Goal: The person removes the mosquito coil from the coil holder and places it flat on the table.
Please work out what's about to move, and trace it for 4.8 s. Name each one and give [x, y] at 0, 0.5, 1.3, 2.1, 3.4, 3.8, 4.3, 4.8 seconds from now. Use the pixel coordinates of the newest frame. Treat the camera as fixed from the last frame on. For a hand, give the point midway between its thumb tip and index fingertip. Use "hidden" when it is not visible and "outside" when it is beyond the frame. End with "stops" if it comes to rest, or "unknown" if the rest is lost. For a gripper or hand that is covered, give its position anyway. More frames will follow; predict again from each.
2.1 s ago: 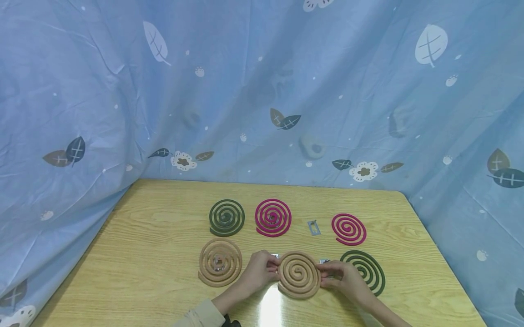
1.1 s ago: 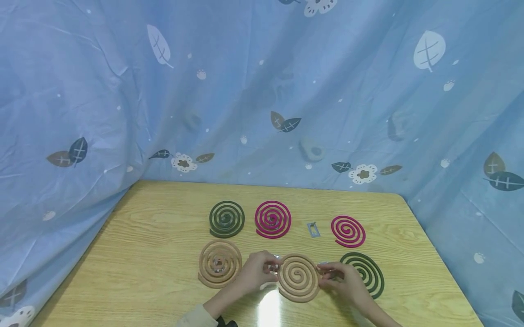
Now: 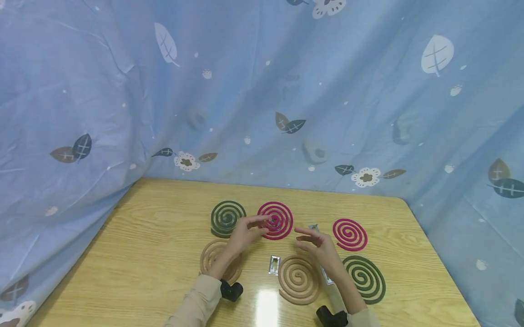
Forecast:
magenta mosquito coil: [274, 220] [275, 221] [275, 220] [276, 217] [283, 223] [287, 224] [295, 226] [295, 230]
left hand: [270, 225] [266, 219] [263, 218] [263, 214] [269, 221] [273, 221] [281, 223] [281, 228]
right hand: [298, 238] [293, 223] [295, 222] [294, 219] [302, 226] [307, 228] [315, 231] [317, 234]

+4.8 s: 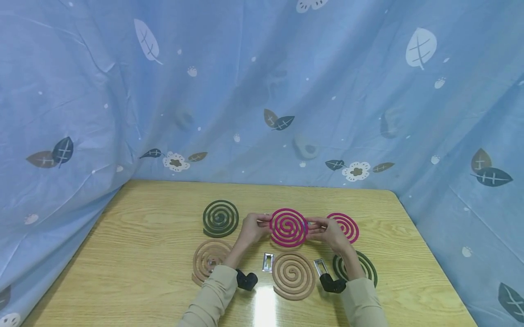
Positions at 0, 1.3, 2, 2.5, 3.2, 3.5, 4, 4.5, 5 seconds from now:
left hand: [273, 226] [272, 226] [270, 226] [269, 227] [276, 224] [275, 228] [258, 248] [224, 265] [194, 271]
right hand: [309, 230] [306, 231] [304, 230] [304, 231] [305, 227] [301, 226] [292, 245] [283, 262] [261, 266]

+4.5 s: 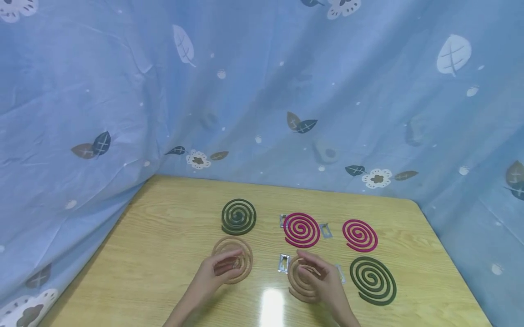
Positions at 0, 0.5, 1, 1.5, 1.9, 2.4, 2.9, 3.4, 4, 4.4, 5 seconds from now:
tan mosquito coil: [232, 259] [232, 259] [232, 259] [231, 260] [230, 260] [232, 255] [238, 258] [246, 264] [256, 275] [257, 278] [256, 274]
left hand: [242, 262] [213, 266] [209, 260] [213, 259] [213, 258] [214, 256] [220, 261] [229, 267] [237, 275] [239, 279] [239, 274]
right hand: [300, 264] [278, 266] [258, 265] [252, 261] [249, 260] [250, 258] [258, 262] [267, 266] [278, 280] [279, 284] [277, 279]

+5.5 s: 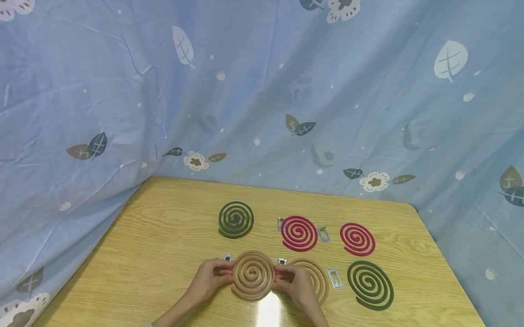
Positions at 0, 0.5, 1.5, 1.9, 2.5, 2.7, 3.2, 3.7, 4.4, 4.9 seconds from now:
left hand: [235, 275] [235, 273] [236, 272] [236, 273] [233, 268] [236, 263] [236, 237] [221, 220] stops
right hand: [273, 281] [273, 281] [272, 277] [272, 278] [276, 266] [271, 259] [254, 240] [252, 222] stops

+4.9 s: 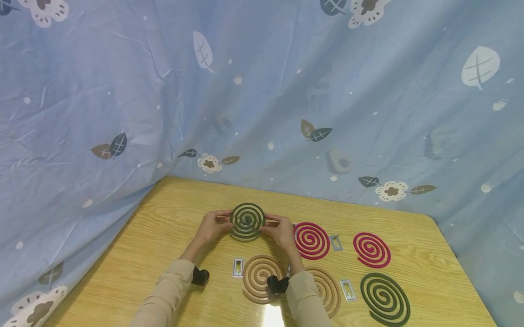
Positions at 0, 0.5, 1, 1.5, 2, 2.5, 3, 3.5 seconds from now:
dark green mosquito coil: [247, 220] [249, 221] [254, 222] [260, 224] [266, 227] stops
left hand: [233, 219] [235, 223] [239, 226] [245, 226] [250, 229] stops
right hand: [263, 223] [266, 225] [269, 227] [276, 229] [283, 232] stops

